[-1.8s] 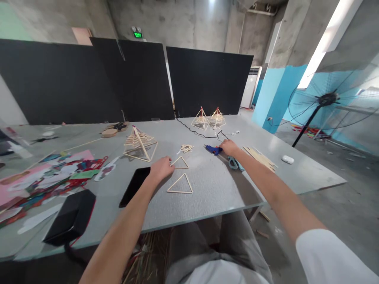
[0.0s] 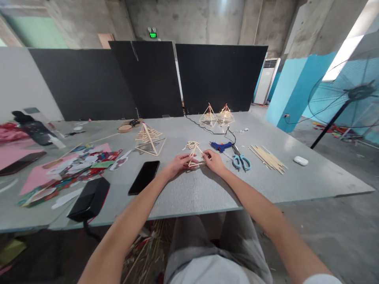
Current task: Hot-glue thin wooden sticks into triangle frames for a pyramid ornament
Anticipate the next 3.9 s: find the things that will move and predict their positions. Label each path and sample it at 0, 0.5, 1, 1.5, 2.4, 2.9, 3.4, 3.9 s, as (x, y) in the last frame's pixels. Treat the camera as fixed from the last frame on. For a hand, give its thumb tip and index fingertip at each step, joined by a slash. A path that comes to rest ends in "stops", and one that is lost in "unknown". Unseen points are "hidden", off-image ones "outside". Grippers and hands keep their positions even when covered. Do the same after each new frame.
wooden stick triangle frame: (197, 157) (197, 155) (196, 157) (196, 159) (196, 162) (195, 164) (196, 165) (192, 165)
right hand: (199, 156)/(201, 152) (200, 153)/(201, 151) (200, 153)/(199, 152) (199, 154)/(200, 152) (200, 155)/(200, 157) (198, 157)/(198, 158) (198, 158)/(198, 159) (195, 161)/(196, 162)

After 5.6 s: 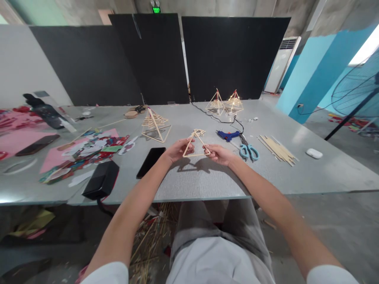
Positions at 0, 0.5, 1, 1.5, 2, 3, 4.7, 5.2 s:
wooden stick triangle frame: (195, 148) (192, 145) (191, 144) (191, 144) (191, 144) (190, 145) (195, 142) (195, 155)
right hand: (202, 146)/(204, 149) (203, 152)/(199, 141) (199, 152)/(198, 143) (200, 152)/(197, 143) (200, 151)/(198, 143) (199, 152)/(197, 144) (205, 141)/(203, 142) (205, 146)/(201, 148)

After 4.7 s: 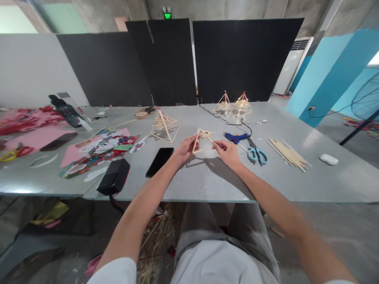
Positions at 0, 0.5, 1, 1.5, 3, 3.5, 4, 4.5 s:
wooden stick triangle frame: (203, 144) (202, 157) (203, 158) (205, 156) (204, 153) (206, 155) (205, 156) (209, 153)
wooden stick triangle frame: (201, 144) (201, 156) (202, 158) (204, 156) (204, 153) (205, 155) (204, 156) (209, 154)
left hand: (197, 134)/(200, 135) (203, 145)/(204, 145) (207, 153)/(207, 155) (202, 147)/(204, 149) (204, 145)/(206, 146) (208, 146)/(210, 150) (207, 146)/(209, 149) (206, 147)/(207, 146)
right hand: (213, 143)/(211, 144) (213, 148)/(209, 150) (212, 148)/(209, 148) (210, 145)/(208, 140) (209, 147)/(208, 148) (211, 147)/(208, 148) (207, 148)/(207, 152) (210, 147)/(210, 153)

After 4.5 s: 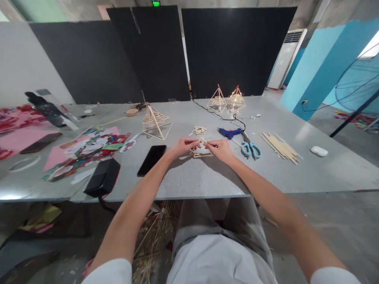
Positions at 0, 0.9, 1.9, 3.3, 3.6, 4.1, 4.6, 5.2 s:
wooden stick triangle frame: (203, 150) (199, 151) (200, 151) (199, 152) (199, 153) (199, 152) (200, 157) (199, 157)
left hand: (200, 143)/(200, 142) (197, 148)/(195, 146) (198, 148)/(198, 146) (195, 148)/(193, 148) (195, 149)/(193, 149) (195, 149)/(194, 148) (197, 153)/(196, 153) (197, 153)/(196, 153)
right hand: (203, 143)/(204, 149) (204, 151)/(202, 149) (203, 151)/(205, 151) (205, 149)/(206, 151) (205, 150)/(205, 152) (205, 150)/(206, 152) (205, 155)/(206, 155) (205, 155)/(205, 153)

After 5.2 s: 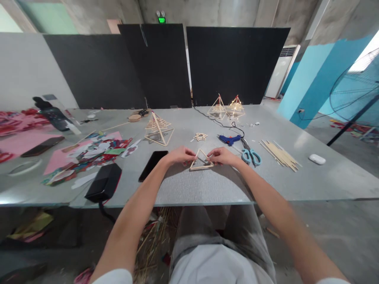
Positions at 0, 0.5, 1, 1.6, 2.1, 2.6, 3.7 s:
left hand: (198, 159)/(197, 159) (194, 160)/(192, 158) (156, 168)/(149, 164) (162, 162)/(156, 157) (198, 154)/(194, 149) (189, 154)/(179, 141) (167, 167)/(153, 150)
right hand: (206, 161)/(206, 159) (204, 157)/(208, 159) (208, 146)/(210, 143) (206, 153)/(208, 148) (205, 161)/(205, 161) (204, 161)/(203, 160) (204, 158)/(203, 161)

